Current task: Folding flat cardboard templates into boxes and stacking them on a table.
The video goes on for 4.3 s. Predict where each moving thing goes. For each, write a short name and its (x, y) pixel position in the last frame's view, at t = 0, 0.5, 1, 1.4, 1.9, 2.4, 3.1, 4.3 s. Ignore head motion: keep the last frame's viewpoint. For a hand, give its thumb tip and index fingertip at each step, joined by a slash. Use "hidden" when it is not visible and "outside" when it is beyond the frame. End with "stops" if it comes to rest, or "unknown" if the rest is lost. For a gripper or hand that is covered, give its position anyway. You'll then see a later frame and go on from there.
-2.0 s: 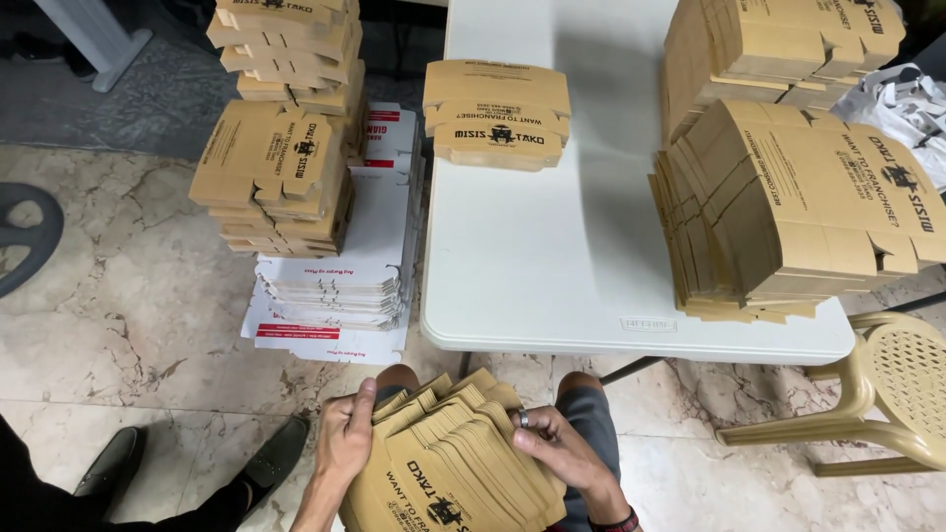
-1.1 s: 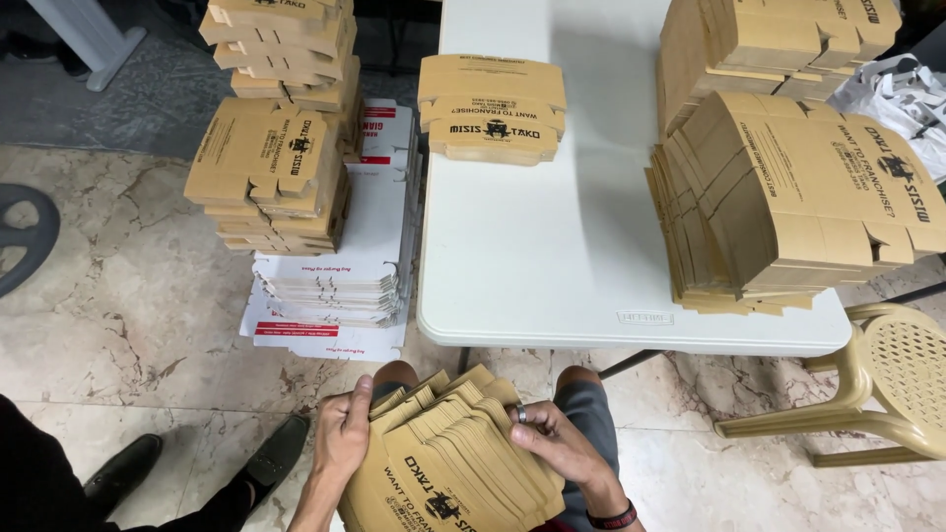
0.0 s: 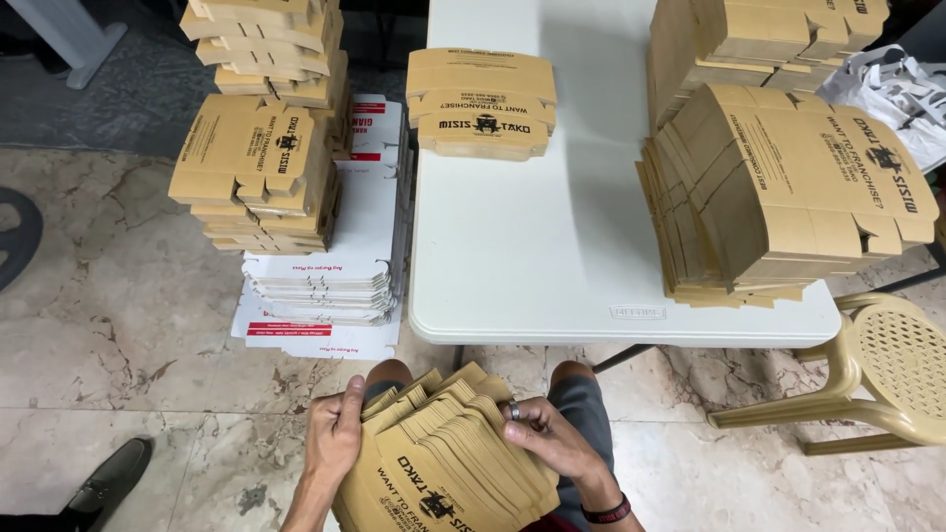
bundle of flat brown cardboard box templates: (443, 460) (444, 460) (440, 472) (436, 484) (453, 478) (447, 476) stops
left hand: (357, 387)/(350, 437) (356, 385)/(345, 434) (338, 402)/(337, 455) (327, 425)/(339, 482) (342, 412)/(348, 465) stops
right hand: (504, 428)/(536, 440) (505, 428)/(536, 440) (501, 463)/(485, 455) (547, 489)/(488, 492) (510, 494)/(494, 470) (495, 491)/(485, 466) (504, 485)/(494, 469) (499, 494)/(474, 458)

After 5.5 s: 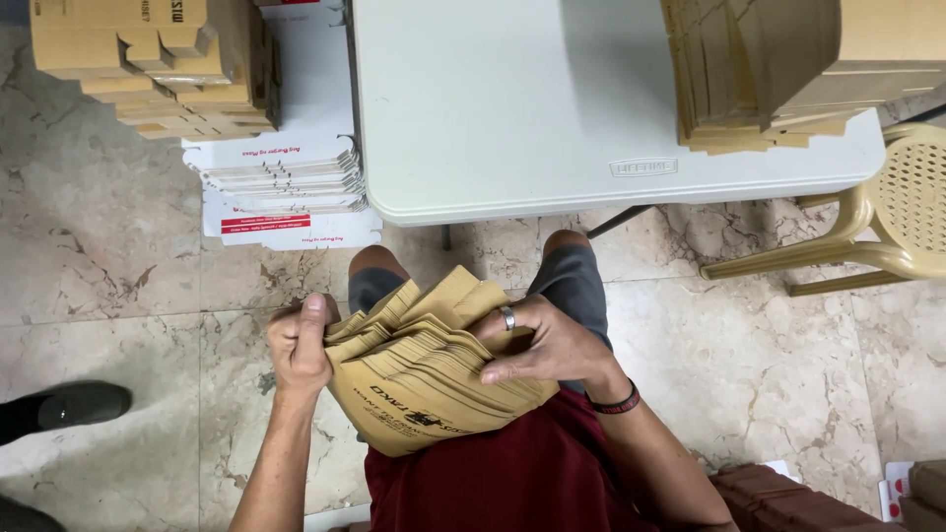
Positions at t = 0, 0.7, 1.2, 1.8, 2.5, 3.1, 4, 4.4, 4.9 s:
left hand: (314, 303)/(326, 351) (310, 307)/(321, 357) (312, 308)/(323, 355) (312, 315)/(324, 363) (313, 315)/(324, 362) (312, 322)/(321, 372) (307, 365)/(371, 291) (367, 371)/(402, 295) (380, 370)/(383, 277)
right hand: (478, 382)/(463, 350) (472, 355)/(449, 318) (475, 379)/(448, 343) (487, 381)/(460, 347) (477, 361)/(442, 339) (479, 396)/(451, 355) (473, 368)/(473, 261) (493, 361)/(472, 340) (495, 351)/(472, 335)

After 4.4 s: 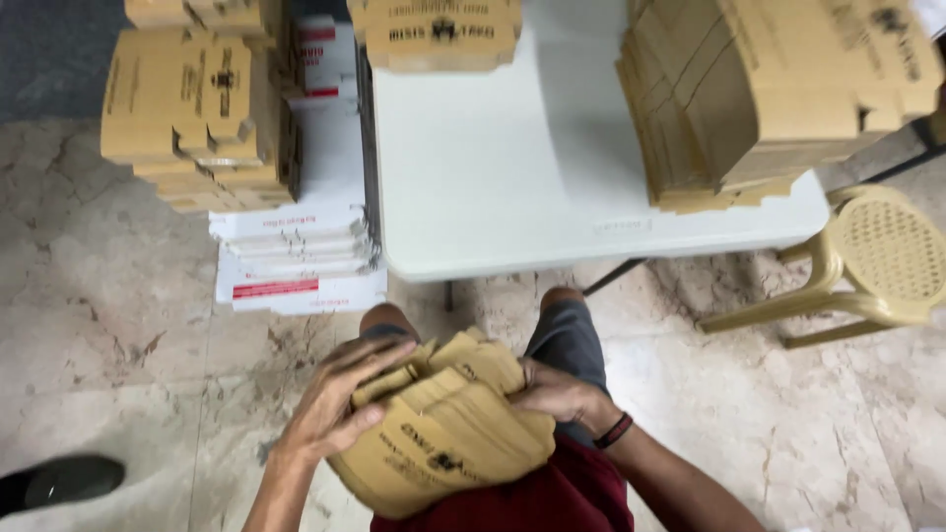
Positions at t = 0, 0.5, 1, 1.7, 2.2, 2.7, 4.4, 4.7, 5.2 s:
bundle of flat brown cardboard box templates: (448, 426) (444, 424) (451, 433) (432, 438) (395, 404) (359, 371) (456, 296) (491, 318) (540, 350)
large flat brown cardboard box template: hidden hidden (463, 357) (456, 353) (482, 176) (476, 166) stops
small flat brown cardboard box template: (828, 59) (828, 59) (828, 59) (828, 59) (828, 59) (828, 59) (828, 59) (792, 36) (786, 42)
left hand: (380, 410)/(411, 342) (392, 411)/(394, 326) (404, 418)/(415, 354) (379, 468)/(397, 398) unknown
right hand: (496, 409)/(475, 390) (497, 401)/(475, 386) (497, 403)/(471, 387) (513, 372)/(506, 365) (485, 124)/(495, 77) (484, 101)/(493, 80) (673, 244)/(672, 198) (847, 20)/(912, 35) (837, 43)/(922, 7)

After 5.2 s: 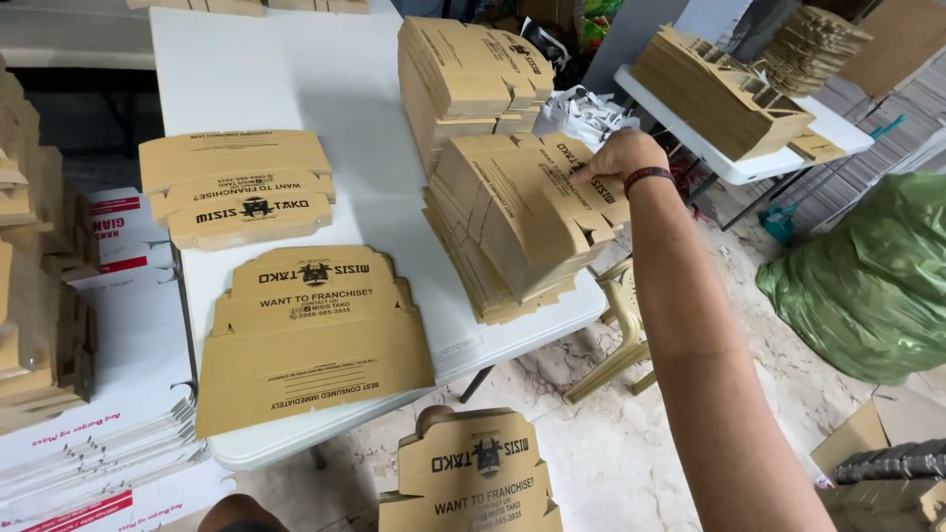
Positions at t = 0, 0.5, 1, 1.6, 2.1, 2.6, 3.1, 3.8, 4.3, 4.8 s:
bundle of flat brown cardboard box templates: (423, 499) (475, 510) (416, 516) (453, 528) outside (315, 307) (321, 311) (302, 317) (273, 367) (374, 531)
small flat brown cardboard box template: (540, 192) (583, 146) outside (460, 527) outside hidden hidden hidden hidden hidden
right hand: (569, 190)/(607, 164) (630, 119)/(645, 106) (520, 477)/(501, 451) (460, 474)/(466, 432) outside (407, 288)/(409, 234) (391, 304)/(406, 230) (284, 329)/(245, 147) (333, 364)/(411, 311) (399, 520)/(411, 511)

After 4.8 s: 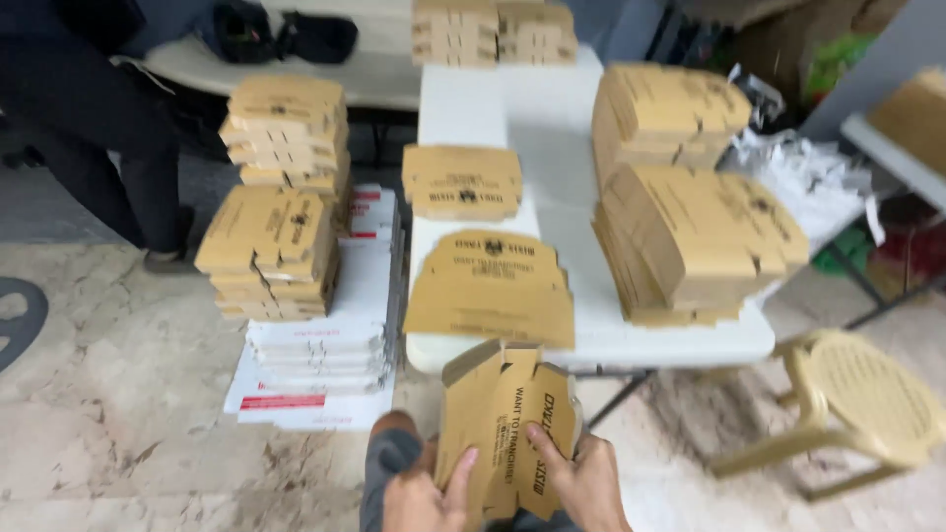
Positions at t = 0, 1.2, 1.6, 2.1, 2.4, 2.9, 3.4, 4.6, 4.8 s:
bundle of flat brown cardboard box templates: (507, 436) (455, 528) (446, 503) (448, 493) (448, 502) (449, 505) (456, 503) stops
left hand: (467, 449)/(439, 465) (413, 410)/(398, 440) (397, 411)/(397, 443) (407, 404)/(400, 419) (386, 414)/(372, 463) (377, 425)/(370, 467) (375, 427)/(371, 475) (360, 439)/(359, 491) (361, 439)/(359, 491)
right hand: (529, 432)/(536, 439) (419, 482)/(452, 443) (416, 474)/(442, 446) (414, 475)/(438, 454) (410, 461)/(436, 445) (421, 469)/(442, 442) (533, 518)/(507, 487) (521, 491)/(495, 471) (517, 504)/(496, 476)

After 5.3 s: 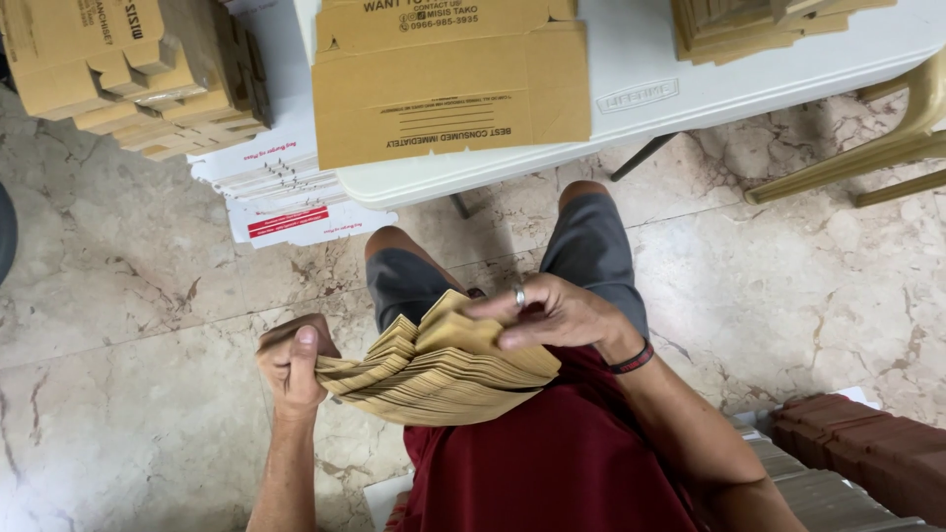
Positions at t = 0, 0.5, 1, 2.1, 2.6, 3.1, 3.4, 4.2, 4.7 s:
bundle of flat brown cardboard box templates: (439, 366) (437, 364) (438, 362) (436, 363) (431, 365) (426, 364) stops
right hand: (500, 350)/(470, 318) (510, 379)/(474, 340) (511, 367)/(478, 335) (498, 348)/(469, 343) (495, 372)/(467, 346) (487, 386)/(455, 353) (480, 386)/(452, 350) (482, 397)/(452, 350) (477, 380)/(453, 347)

